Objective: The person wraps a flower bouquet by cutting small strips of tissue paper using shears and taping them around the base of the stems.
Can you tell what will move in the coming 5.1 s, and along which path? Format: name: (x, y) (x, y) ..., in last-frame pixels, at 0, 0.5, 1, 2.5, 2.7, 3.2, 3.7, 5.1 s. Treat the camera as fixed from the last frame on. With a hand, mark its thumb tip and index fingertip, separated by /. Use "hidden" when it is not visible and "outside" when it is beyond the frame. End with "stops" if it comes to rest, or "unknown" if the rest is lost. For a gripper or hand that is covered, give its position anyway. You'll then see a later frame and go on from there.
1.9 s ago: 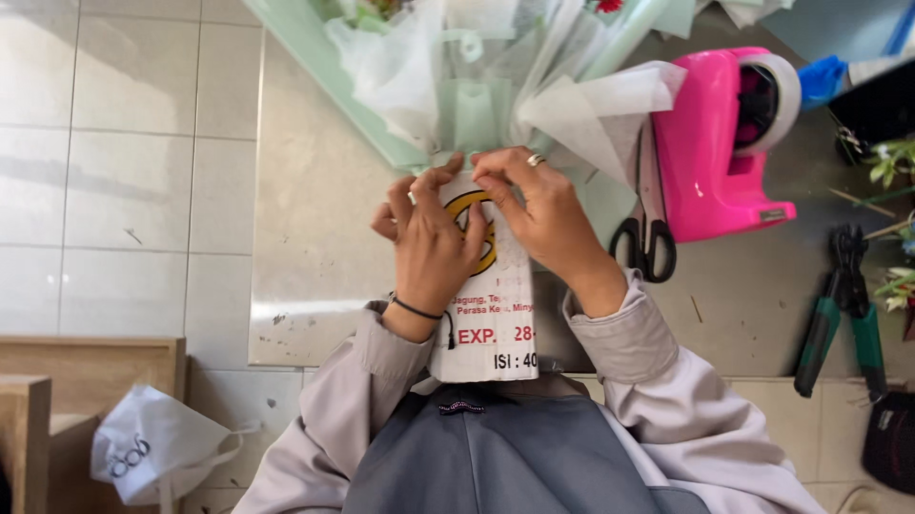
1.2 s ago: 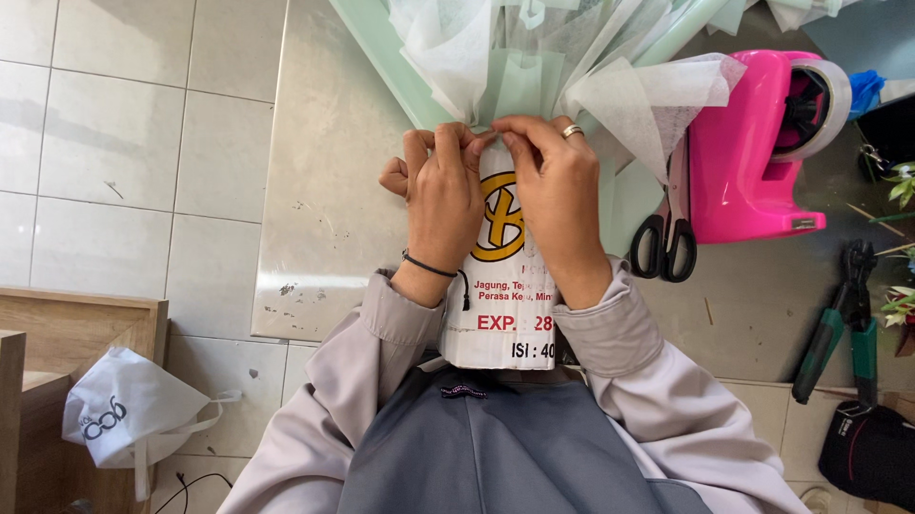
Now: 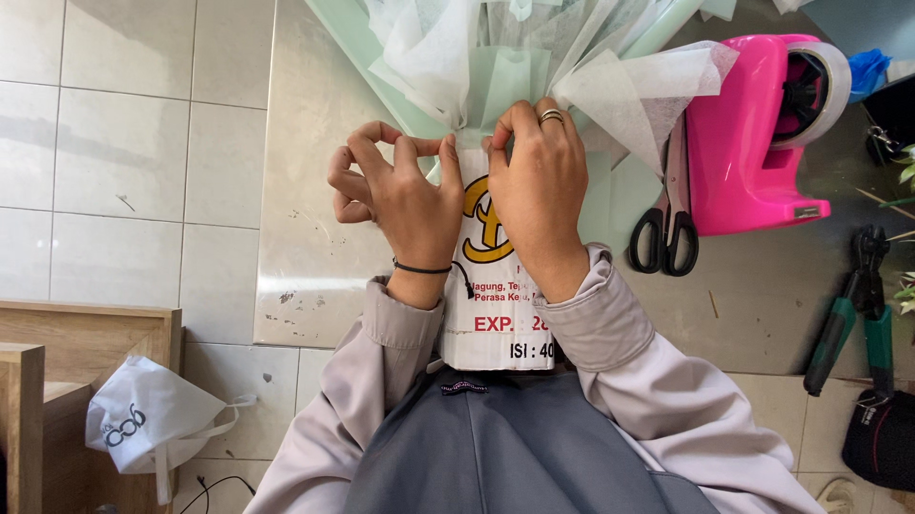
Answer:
small mint green paper sheet: (593, 207) (593, 207) (593, 207) (678, 208) (663, 202) (617, 212) (598, 202) (636, 199)
left hand: (444, 136)/(432, 159) (442, 146)/(429, 166) (396, 166)/(387, 171) (684, 226)/(649, 167) (664, 235)/(626, 167) (591, 211)/(566, 208) (606, 204)/(601, 232) (591, 252)/(583, 240)
right hand: (490, 144)/(506, 143) (494, 144)/(484, 146) (487, 167)/(469, 148) (699, 210)/(701, 218) (694, 193)/(686, 197) (630, 243)/(635, 235) (592, 220)/(590, 208) (625, 203)/(637, 174)

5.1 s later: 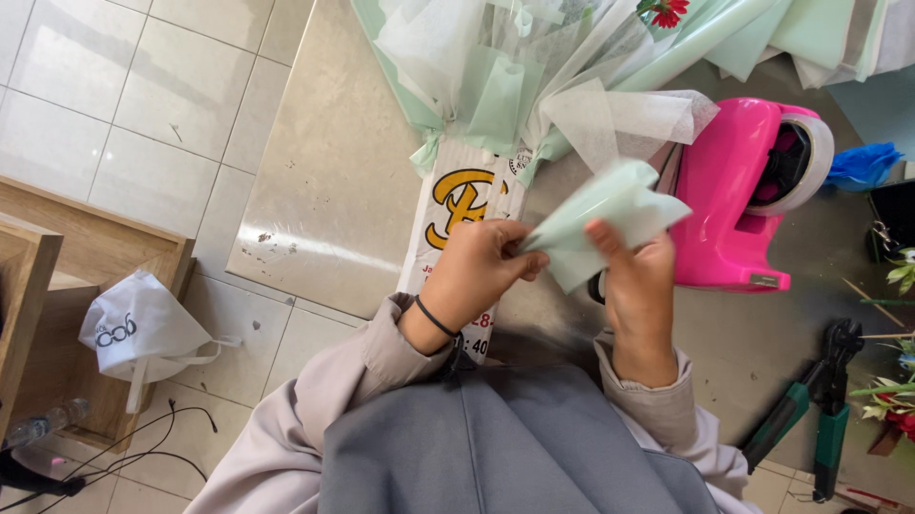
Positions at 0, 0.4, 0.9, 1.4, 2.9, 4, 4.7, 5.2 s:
flower bouquet with cardboard base: (493, 109) (493, 109) (495, 91) (486, 83) (453, 91) (451, 88) (458, 91) (465, 100)
small mint green paper sheet: (600, 221) (558, 125) (559, 112) (510, 107) (496, 109) (515, 118) (524, 114) (527, 118)
left hand: (545, 260)/(542, 248) (528, 187)/(517, 166) (526, 153)/(499, 141) (501, 158)/(487, 164) (491, 174)/(476, 161) (457, 168)/(477, 177) (472, 167)/(472, 175) (487, 168)/(476, 172)
right hand: (588, 222)/(610, 200) (532, 183)/(539, 175) (533, 164)/(545, 172) (513, 163)/(535, 163) (508, 177)/(515, 179) (498, 80)/(542, 50) (761, 256)/(767, 256) (814, 281)/(813, 284)

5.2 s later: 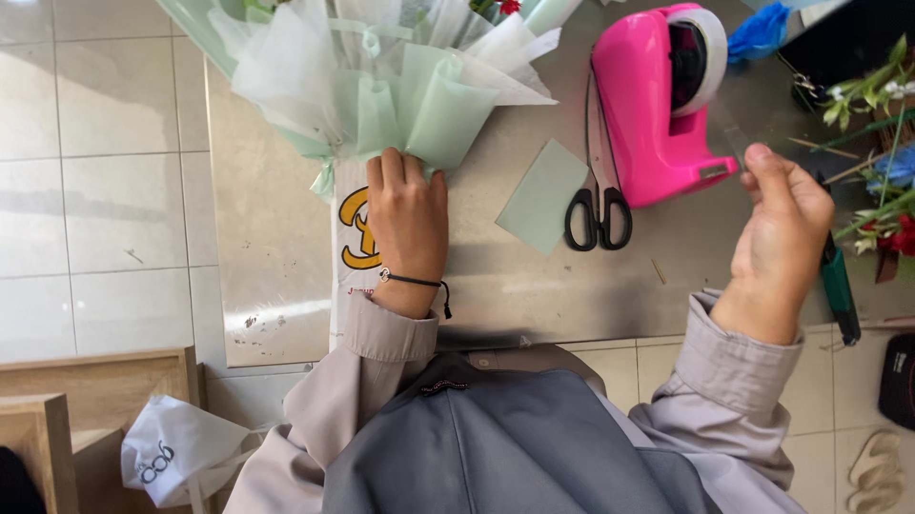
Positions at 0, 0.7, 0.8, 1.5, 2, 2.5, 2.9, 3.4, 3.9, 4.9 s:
flower bouquet with cardboard base: (379, 121) (388, 125) (385, 121) (387, 116) (383, 114) (376, 110) (372, 117) (373, 122) (372, 119) (422, 115)
small mint green paper sheet: (443, 114) (433, 112) (431, 113) (424, 114) (448, 118) (446, 115) (441, 118) (441, 113) (442, 110) (490, 106)
strip of clear tape: (729, 131) (475, 199) (457, 183) (459, 177) hidden hidden hidden hidden hidden hidden
left hand: (427, 173)/(418, 181) (420, 191)/(420, 175) (422, 190)/(422, 174) (430, 173)/(417, 179) (435, 175)/(421, 181) (434, 179)/(420, 178) (426, 173)/(414, 183) (420, 171)/(413, 186) (401, 160)/(398, 180) (456, 158)/(365, 160)
right hand: (757, 153)/(757, 156) (488, 204)/(500, 206) (467, 184)/(482, 189) (467, 178)/(470, 178) (457, 170)/(458, 168) (480, 167)/(500, 167) (430, 99)/(460, 80) (431, 102)/(467, 93) (561, 81)/(591, 70) (737, 151)/(749, 147)

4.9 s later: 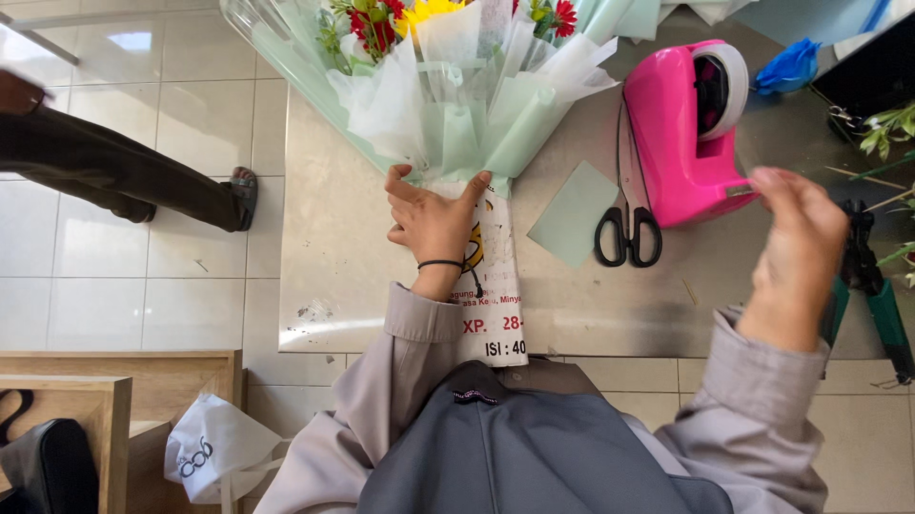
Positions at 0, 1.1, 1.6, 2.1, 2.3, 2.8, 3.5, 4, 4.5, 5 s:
small mint green paper sheet: (520, 128) (491, 123) (485, 122) (488, 121) (476, 119) (487, 124) (501, 126) stops
small mint green paper sheet: (573, 213) (573, 213) (573, 213) (573, 213) (573, 213) (573, 213) (568, 215) (571, 215) (538, 232) (519, 241)
strip of clear tape: (741, 160) (475, 178) (473, 179) hidden hidden hidden hidden hidden hidden hidden
left hand: (488, 174)/(409, 174) (483, 175)/(405, 170) (482, 178)/(407, 170) (440, 201)/(395, 178) (473, 203)/(490, 169) (469, 216)/(478, 178) (505, 220)/(506, 197) (488, 205)/(477, 174) (521, 244)/(505, 253) (518, 255)/(518, 215)
right hand: (760, 175)/(773, 172) (486, 177)/(489, 180) (481, 174)/(494, 181) (483, 178)/(495, 184) (494, 177)/(507, 179) (489, 178)/(520, 189) (580, 211)/(619, 180) (586, 189)/(597, 180) (552, 236)/(574, 227) (546, 232)/(553, 220)

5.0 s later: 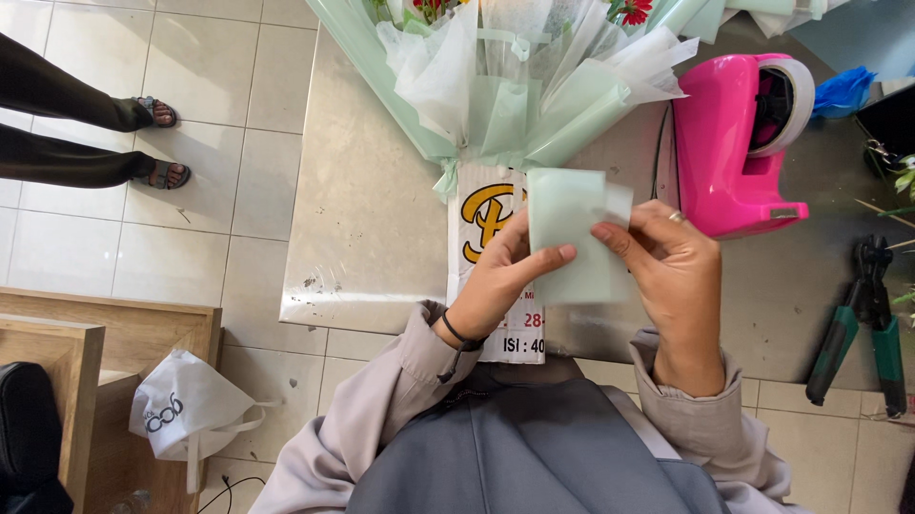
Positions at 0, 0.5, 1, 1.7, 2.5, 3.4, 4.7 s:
small mint green paper sheet: (576, 236) (563, 219) (550, 204) (554, 208) (547, 200) (540, 193) (519, 205)
left hand: (572, 250)/(571, 208) (575, 225)/(556, 207) (570, 220)/(549, 217) (574, 223)/(557, 223) (547, 220)/(534, 203) (513, 214)/(525, 215) (543, 224)/(529, 218)
right hand: (597, 229)/(605, 218) (586, 223)/(630, 187) (600, 220)/(579, 207) (546, 250)/(564, 221) (552, 246)/(559, 243) (591, 211)/(582, 197) (553, 241)/(558, 250)

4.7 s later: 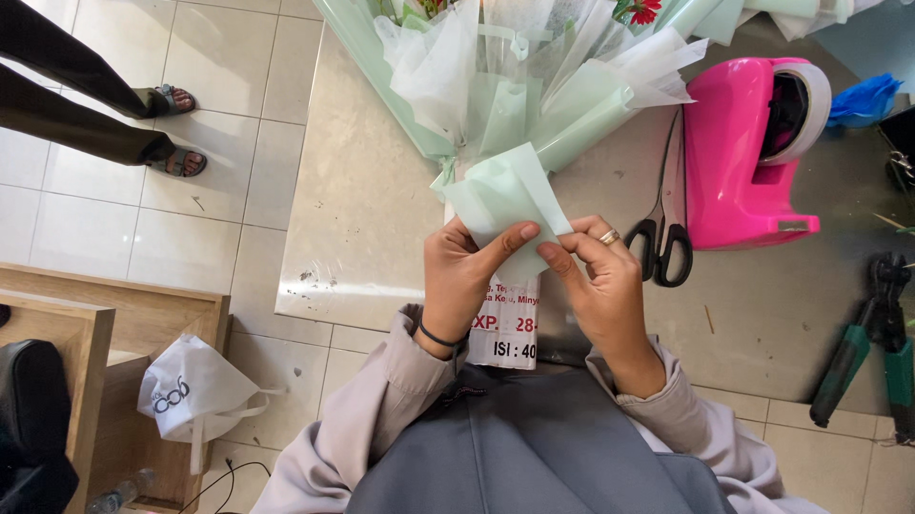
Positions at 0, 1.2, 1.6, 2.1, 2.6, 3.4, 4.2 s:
small mint green paper sheet: (506, 208) (492, 203) (457, 107) (449, 111) (431, 114) (430, 102) (434, 100)
strip of clear tape: hidden hidden hidden hidden hidden (805, 178) (821, 207)
left hand: (532, 228)/(519, 221) (503, 261)/(492, 267) (457, 146)/(432, 165) (454, 159)/(428, 160) (457, 160)/(435, 185) (459, 157)/(412, 190) (462, 158)/(414, 191)
right hand: (542, 245)/(548, 255) (517, 257)/(542, 221) (477, 205)/(470, 176) (468, 196)/(460, 166) (603, 195)/(600, 181) (810, 198)/(818, 207) (844, 256)/(839, 255)

